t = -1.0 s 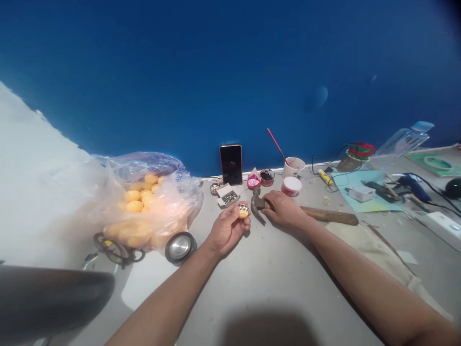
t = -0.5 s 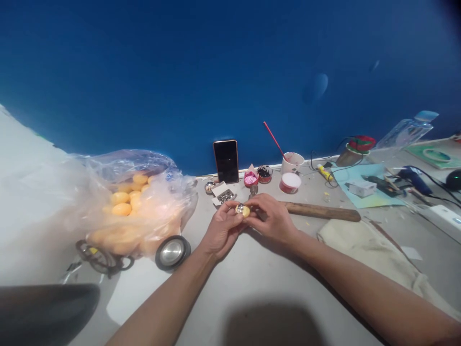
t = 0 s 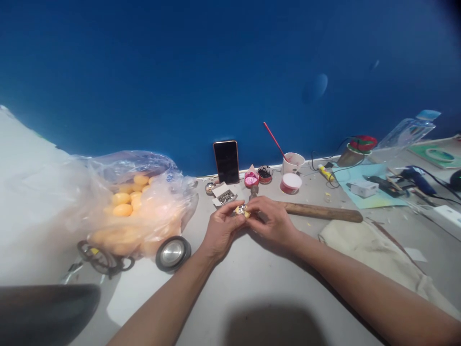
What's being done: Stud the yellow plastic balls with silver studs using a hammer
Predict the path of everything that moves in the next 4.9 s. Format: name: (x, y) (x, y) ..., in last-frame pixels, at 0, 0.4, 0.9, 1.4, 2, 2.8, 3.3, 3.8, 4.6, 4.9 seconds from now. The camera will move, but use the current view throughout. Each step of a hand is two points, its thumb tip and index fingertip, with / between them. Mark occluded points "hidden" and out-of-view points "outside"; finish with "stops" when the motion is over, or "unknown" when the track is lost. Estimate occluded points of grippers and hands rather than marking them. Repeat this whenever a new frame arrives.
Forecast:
claw hammer with wooden handle: (303, 210) (303, 210) (303, 210) (303, 210) (306, 211) (314, 217) (317, 217) (318, 215) (317, 217) (313, 219)
left hand: (248, 216)/(242, 203) (249, 217)/(243, 203) (247, 214)/(244, 202) (253, 217)/(250, 206) (234, 209)/(238, 201) (251, 223)/(247, 212) (251, 223)/(247, 209) (251, 225)/(251, 214) (251, 226)/(249, 208) (249, 227)/(249, 209)
right hand: (249, 215)/(247, 217) (250, 217)/(248, 213) (250, 216)/(248, 209) (249, 211)/(252, 212) (265, 210)/(265, 203) (261, 205)/(268, 203) stops

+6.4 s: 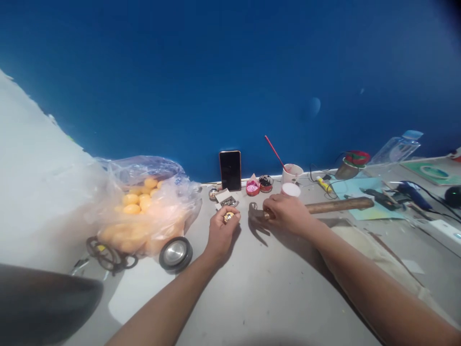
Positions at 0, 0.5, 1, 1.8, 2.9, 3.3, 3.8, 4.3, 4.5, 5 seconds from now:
yellow plastic ball with silver studs: (229, 217) (231, 217) (246, 228) (247, 228) (229, 219) (231, 220) (228, 219) (230, 221) (231, 222) (233, 226)
claw hammer with wooden handle: (311, 209) (305, 227) stops
small silver stud: hidden hidden hidden hidden hidden hidden hidden hidden (229, 204) (246, 215)
left hand: (242, 215)/(237, 219) (240, 219)/(237, 218) (249, 236)/(253, 231) (249, 235)/(254, 232) (240, 215)/(238, 221) (232, 203)/(233, 215) (230, 208)/(231, 215) (233, 209)/(235, 215) (235, 210)/(236, 217) (233, 205)/(240, 219)
right hand: (270, 215)/(270, 214) (261, 206)/(262, 210) (228, 203)/(228, 198) (230, 203)/(232, 203) (234, 196)/(234, 201) (238, 203)/(242, 211) (236, 204)/(242, 211) (236, 193)/(235, 198) (234, 204)/(228, 207) (246, 214)/(248, 217)

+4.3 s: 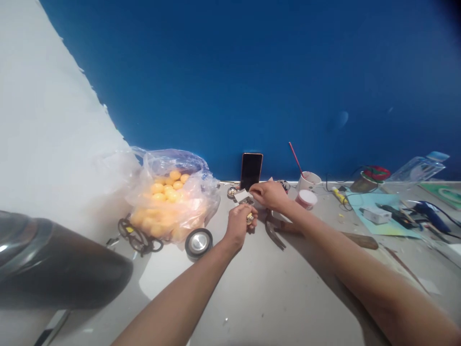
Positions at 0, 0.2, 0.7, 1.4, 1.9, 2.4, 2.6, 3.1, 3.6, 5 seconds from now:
yellow plastic ball with silver studs: (250, 218) (251, 219) (254, 223) (254, 219) (260, 214) (263, 213) stops
small silver stud: hidden (250, 202) (267, 214) (269, 214) (275, 208) (274, 211) (272, 212) stops
left hand: (254, 208)/(254, 213) (256, 208)/(256, 215) (257, 203)/(260, 217) (251, 203)/(256, 211) (262, 215)/(262, 205) (262, 212)/(263, 204) (264, 214)/(262, 205) (267, 215)/(264, 207) stops
right hand: (254, 193)/(253, 197) (255, 203)/(248, 205) (267, 213)/(269, 216) (271, 214)/(269, 214) (280, 206)/(277, 208) (277, 210)/(275, 212) (275, 213)/(273, 213) (273, 213)/(270, 214) (272, 213)/(270, 214) (269, 214)/(271, 217)

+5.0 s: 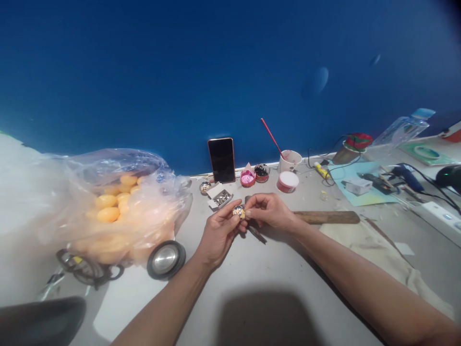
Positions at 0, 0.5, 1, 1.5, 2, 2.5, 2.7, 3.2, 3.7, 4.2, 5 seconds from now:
right hand: (242, 214)/(247, 214) (247, 210)/(252, 211) (247, 203)/(253, 208) (240, 225)/(235, 208) (241, 220)/(235, 205) (239, 220)/(234, 208) (239, 219)/(233, 209) (244, 216)/(235, 209) (247, 216)/(240, 210) (244, 216)/(241, 210) (247, 219)/(239, 209)

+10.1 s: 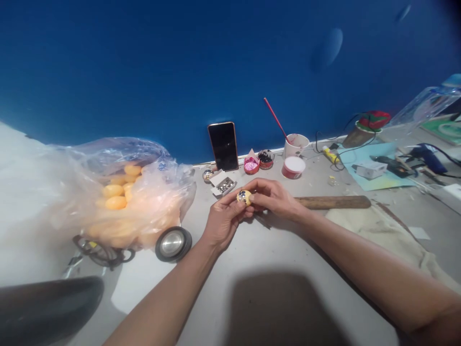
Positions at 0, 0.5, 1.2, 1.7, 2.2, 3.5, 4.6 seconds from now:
right hand: (247, 200)/(242, 195) (247, 201)/(242, 194) (246, 200)/(243, 195) (247, 204)/(243, 194) (247, 203)/(242, 194) (248, 206)/(241, 194) (245, 209)/(238, 200)

